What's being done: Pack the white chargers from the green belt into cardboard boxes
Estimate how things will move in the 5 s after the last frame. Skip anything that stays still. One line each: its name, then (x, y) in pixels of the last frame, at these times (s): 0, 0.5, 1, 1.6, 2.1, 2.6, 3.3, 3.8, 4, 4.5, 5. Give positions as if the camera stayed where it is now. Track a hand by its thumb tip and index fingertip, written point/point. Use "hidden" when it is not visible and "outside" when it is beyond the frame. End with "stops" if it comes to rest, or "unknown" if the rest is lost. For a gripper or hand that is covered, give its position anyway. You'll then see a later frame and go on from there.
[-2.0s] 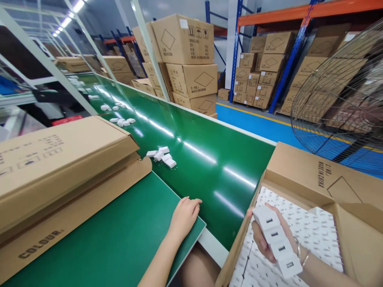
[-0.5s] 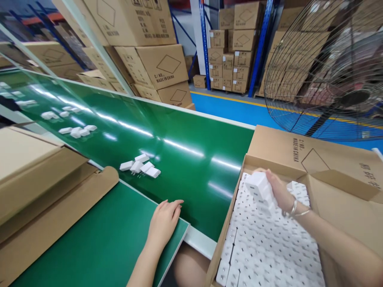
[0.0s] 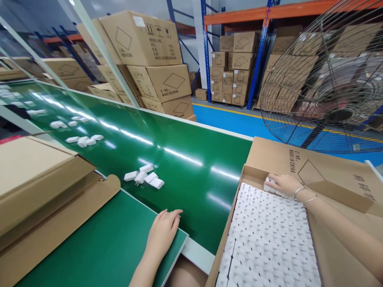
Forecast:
bunch of white chargers: (150, 176) (150, 176) (150, 176) (150, 176) (150, 177) (134, 175) (143, 181) (161, 187) (180, 194) (179, 202) (177, 205)
left hand: (178, 215)/(183, 214) (178, 214)/(184, 213) (166, 205)/(174, 203) (152, 182)/(150, 184) (156, 184)/(153, 178) (164, 190)/(166, 179) (170, 190)/(168, 182) (167, 195)/(169, 188) (178, 196)/(186, 191) (186, 210)/(190, 196) (181, 206)/(188, 204)

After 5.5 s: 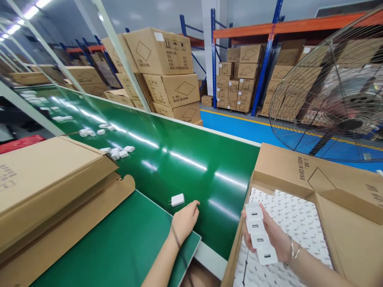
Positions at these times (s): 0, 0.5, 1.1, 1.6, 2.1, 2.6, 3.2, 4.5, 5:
bunch of white chargers: (259, 234) (266, 248) (259, 233) (262, 177) (258, 186) hidden hidden hidden hidden
white charger: (178, 200) (178, 200) (189, 203) (193, 207) (196, 210) (215, 211) (273, 230) (311, 197) (310, 199)
left hand: (196, 207)/(200, 206) (197, 208)/(200, 206) (197, 208)/(200, 207) (194, 205)/(199, 204) (194, 215)/(197, 206) (212, 213)/(216, 203) (229, 254)/(233, 227) (197, 229)/(194, 212) (197, 230)/(198, 214)
right hand: (257, 203)/(244, 223) (260, 209)/(247, 230) (259, 201)/(246, 217) (258, 176)/(262, 173) (255, 183)/(258, 187) (253, 185)/(248, 179) (270, 217)/(262, 213) (306, 184)/(315, 192) (307, 187)/(313, 189)

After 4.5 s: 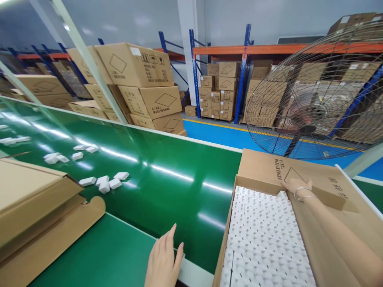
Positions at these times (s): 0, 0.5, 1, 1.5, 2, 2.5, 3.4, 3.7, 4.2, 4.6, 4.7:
left hand: (179, 244)/(176, 226) (179, 245)/(180, 227) (178, 241)/(177, 227) (178, 241)/(179, 229) (178, 240)/(182, 234) (179, 240)/(183, 240) (185, 245)/(188, 246) stops
right hand: (281, 181)/(289, 187) (283, 184)/(287, 185) (285, 177)/(284, 181) (282, 191)/(286, 191) (282, 191)/(285, 189) (279, 181)/(283, 186) (241, 212)/(237, 209) (238, 215)/(237, 207) stops

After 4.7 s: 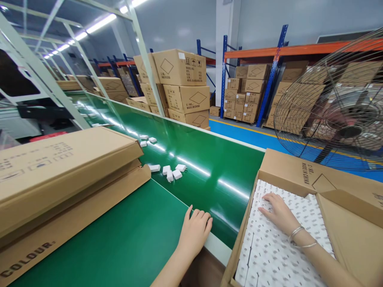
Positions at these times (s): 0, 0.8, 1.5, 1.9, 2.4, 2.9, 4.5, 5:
bunch of white chargers: (174, 171) (174, 171) (185, 171) (193, 171) (190, 167) (191, 166) (209, 181) (298, 274)
white charger: (154, 168) (154, 168) (154, 168) (154, 168) (154, 168) (154, 168) (154, 168) (184, 190)
left hand: (210, 217)/(211, 221) (210, 217)/(210, 220) (180, 180)/(177, 183) (187, 178)/(179, 181) (196, 181)/(190, 180) (185, 176)/(180, 174) (185, 190)/(190, 189) (183, 194)/(189, 192)
right hand: (261, 207)/(262, 201) (265, 208)/(265, 203) (263, 209)/(261, 200) (266, 209)/(263, 201) (239, 192)/(235, 187) (197, 181)/(199, 175) (205, 191)/(210, 190) (264, 219)/(257, 241)

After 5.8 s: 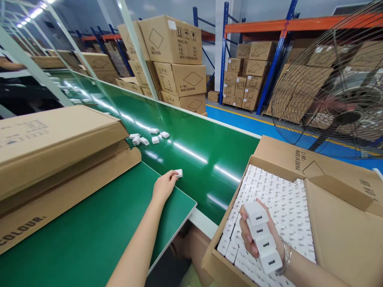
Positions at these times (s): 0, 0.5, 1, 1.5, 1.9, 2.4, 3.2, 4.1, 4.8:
bunch of white chargers: (263, 237) (260, 234) (256, 228) (256, 236) (258, 238) (273, 215) (286, 174) (279, 174) hidden
white charger: (178, 173) (182, 174) (209, 178) (247, 220) (265, 221) (315, 189) (288, 164) hidden hidden
left hand: (174, 176)/(179, 176) (180, 177)/(179, 172) (207, 185)/(204, 183) (230, 231)/(237, 212) (234, 229)/(240, 212) (250, 211)/(260, 189) (275, 173)/(272, 167) (191, 169)/(194, 173) (189, 183)/(193, 181)
right hand: (253, 199)/(245, 219) (252, 198)/(242, 217) (251, 196)/(241, 217) (248, 200)/(239, 226) (250, 201)/(235, 224) (269, 183)/(261, 205) (282, 170)/(285, 170) (288, 171)/(284, 178) (249, 165)/(248, 167)

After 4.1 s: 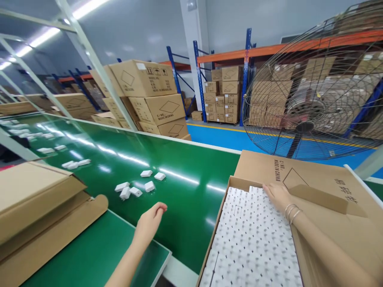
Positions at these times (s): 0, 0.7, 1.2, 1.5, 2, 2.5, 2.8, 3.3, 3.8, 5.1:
pair of white chargers: (155, 181) (155, 181) (155, 181) (153, 181) (147, 184) (149, 225) (193, 271) (189, 228) (237, 184) hidden
white charger: (146, 173) (146, 173) (146, 173) (146, 173) (146, 173) (146, 173) (146, 173) (146, 173) (146, 173) (153, 181)
left hand: (161, 208)/(167, 211) (159, 226)/(166, 221) (173, 238)/(179, 228) unknown
right hand: (264, 186)/(264, 192) (225, 188)/(226, 190) (166, 181)/(168, 173) (164, 180)/(164, 175) (156, 191)/(156, 183) (185, 215)/(177, 211) (224, 262)/(202, 247) (212, 231)/(209, 212) (244, 185)/(242, 179) (165, 184)/(166, 180)

